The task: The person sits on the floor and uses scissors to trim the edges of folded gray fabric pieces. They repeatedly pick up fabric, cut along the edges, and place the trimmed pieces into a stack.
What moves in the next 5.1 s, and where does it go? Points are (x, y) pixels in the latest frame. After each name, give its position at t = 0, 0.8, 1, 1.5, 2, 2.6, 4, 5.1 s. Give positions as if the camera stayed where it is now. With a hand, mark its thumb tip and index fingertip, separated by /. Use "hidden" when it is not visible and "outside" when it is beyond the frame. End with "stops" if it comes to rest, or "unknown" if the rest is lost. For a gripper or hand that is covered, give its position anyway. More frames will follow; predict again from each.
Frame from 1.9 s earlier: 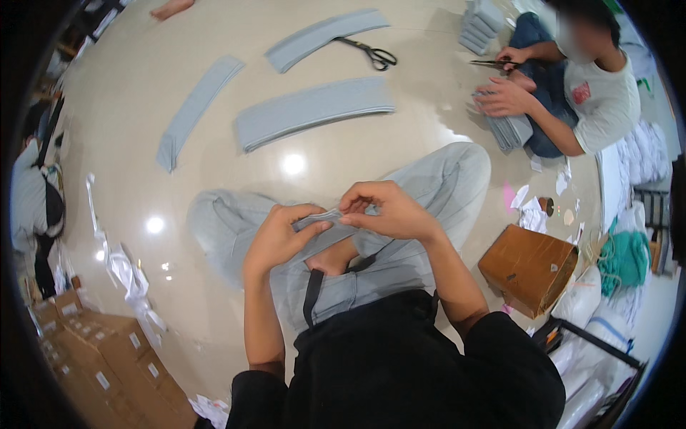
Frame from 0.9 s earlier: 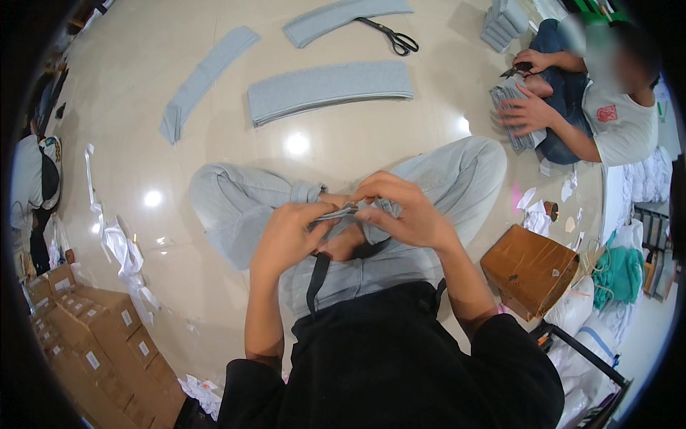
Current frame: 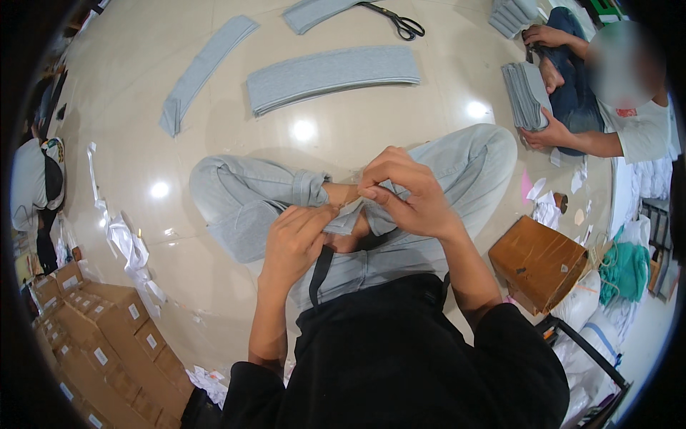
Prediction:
bundle of gray fabric strips: (263, 223) (261, 226) (259, 226) (256, 228) (258, 222) (252, 224) (253, 224) outside
left hand: (320, 232)/(332, 213) (325, 235)/(334, 217) (326, 235)/(335, 218) (325, 234)/(334, 217) (329, 211)/(322, 199) (322, 220)/(319, 213) (331, 220)/(325, 213) (325, 184)/(325, 175)
right hand: (364, 202)/(361, 193) (362, 210)/(365, 207) (359, 206)/(362, 202) (355, 198)/(361, 197) (349, 200)/(346, 190) (345, 221)/(336, 208) (350, 212)/(341, 206) unknown

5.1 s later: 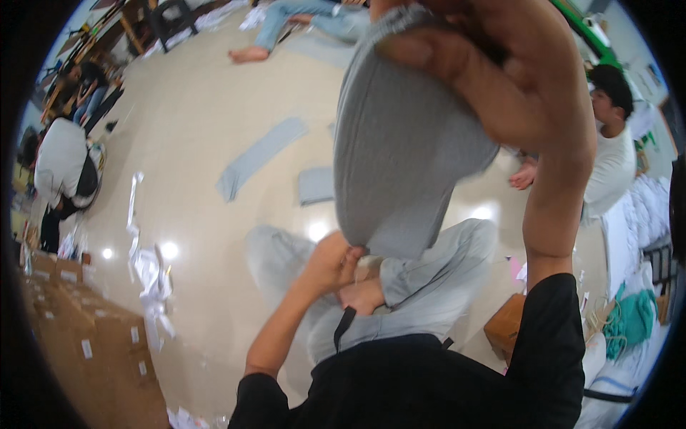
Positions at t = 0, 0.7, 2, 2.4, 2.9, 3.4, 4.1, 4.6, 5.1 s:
bundle of gray fabric strips: (399, 156) (446, 199) (494, 161) (501, 130) (394, 145) (366, 160) (359, 155) (355, 157) (363, 139)
left hand: (363, 251)/(363, 246) (453, 142)/(425, 85) (353, 211)/(324, 192) (378, 236)/(366, 231) (313, 209)/(310, 197) (301, 175)/(298, 181) (301, 181)/(292, 178) (322, 175)/(310, 166) (340, 129)/(325, 122)
right hand: (416, 34)/outside (453, 65)/(425, 48) (376, 55)/(339, 27) (552, 66)/(565, 47) (515, 97)/(519, 90) (422, 165)/(424, 163) (422, 165)/(426, 161) (406, 167)/(414, 157) (413, 126)/(417, 122)

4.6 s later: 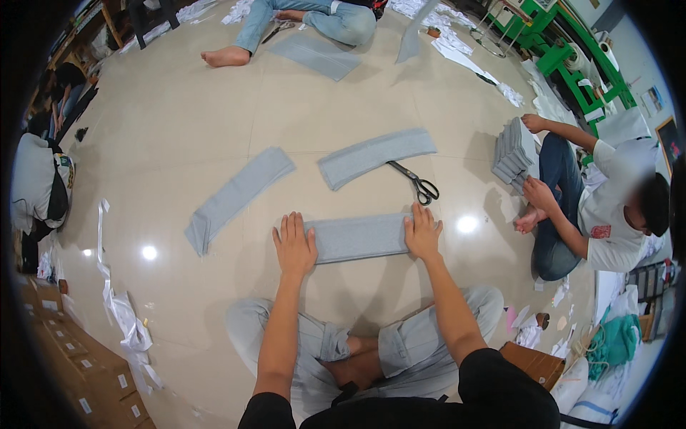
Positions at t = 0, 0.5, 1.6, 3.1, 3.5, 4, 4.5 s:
bundle of gray fabric strips: (359, 236) (371, 215) (371, 215) hidden hidden hidden hidden
bundle of gray fabric strips: (376, 152) (376, 152) (322, 163) (361, 234) (358, 237) (343, 266) (335, 268)
left hand: (311, 230)/(297, 216) (333, 167)/(315, 157) (273, 185)/(268, 176) (293, 240)/(289, 237) (291, 240)/(280, 228) (267, 261)/(257, 246) (392, 265)/(393, 253)
right hand: (408, 219)/(417, 204) (418, 167)/(423, 161) (369, 144)/(381, 139) (422, 226)/(429, 225) (416, 225)/(424, 223) (400, 269)/(408, 264) (399, 265)/(403, 259)

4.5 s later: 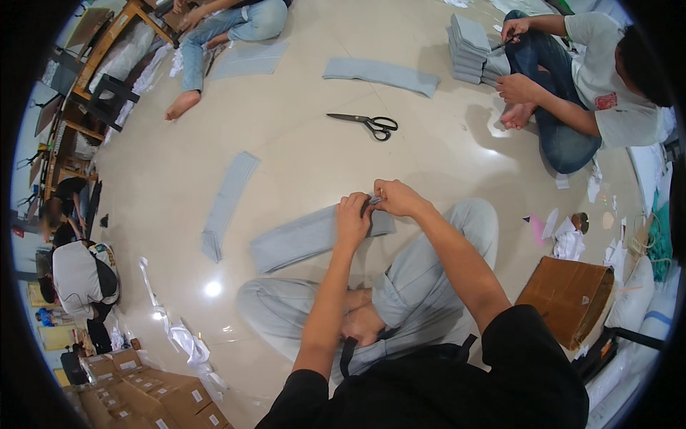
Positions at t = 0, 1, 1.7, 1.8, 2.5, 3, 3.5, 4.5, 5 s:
right hand: (379, 208)/(381, 200) (385, 181)/(391, 182) (380, 190)/(381, 190) (381, 199)/(383, 198) (384, 204)/(386, 202) (388, 183)/(389, 183) (391, 188)/(389, 190) (379, 193)/(379, 193) (382, 178)/(384, 179)

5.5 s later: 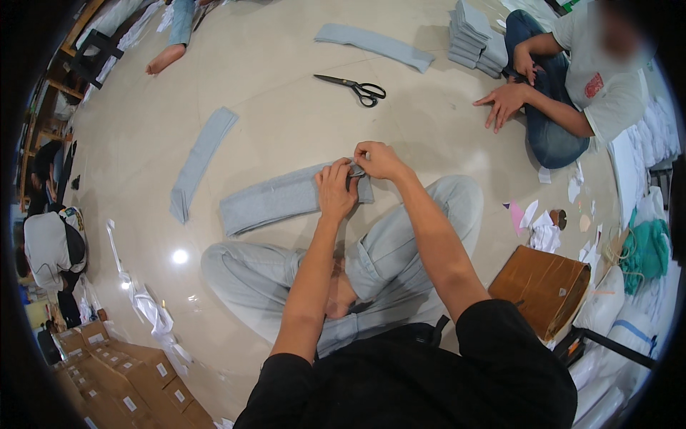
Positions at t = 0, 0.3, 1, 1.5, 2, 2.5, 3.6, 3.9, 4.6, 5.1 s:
bundle of gray fabric strips: (287, 194) (289, 193) (289, 194) (290, 194) (289, 194) (290, 193) (292, 192) (290, 194) (301, 189) (304, 190)
left hand: (356, 179)/(352, 170) (358, 176)/(353, 167) (360, 185)/(353, 174) (364, 189)/(355, 176) (364, 189)/(355, 175) (364, 188)/(355, 175) (363, 180)/(352, 160) (346, 171)/(338, 157) (228, 197)/(214, 182) (247, 203)/(233, 189)
right hand: (357, 160)/(359, 159) (360, 148)/(360, 149) (373, 153)/(375, 154) (364, 170)/(365, 165) (366, 163)/(367, 165) (369, 164)/(368, 167) (373, 133)/(378, 140) (361, 151)/(361, 151) (382, 135)/(390, 121) (365, 163)/(369, 158)

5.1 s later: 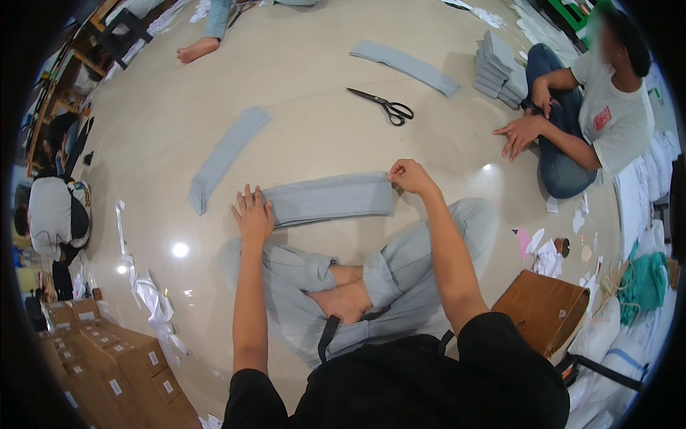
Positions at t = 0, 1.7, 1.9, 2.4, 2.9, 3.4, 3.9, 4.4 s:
left hand: (267, 204)/(254, 189) (388, 224)/(379, 193) (388, 225)/(380, 192) unknown
right hand: (387, 179)/(390, 175) (383, 163)/(384, 166) (391, 150)/(393, 157) (390, 155)/(393, 162) (401, 162)/(408, 147) (391, 159)/(392, 149) (401, 128)/(405, 117) (382, 130)/(383, 121)

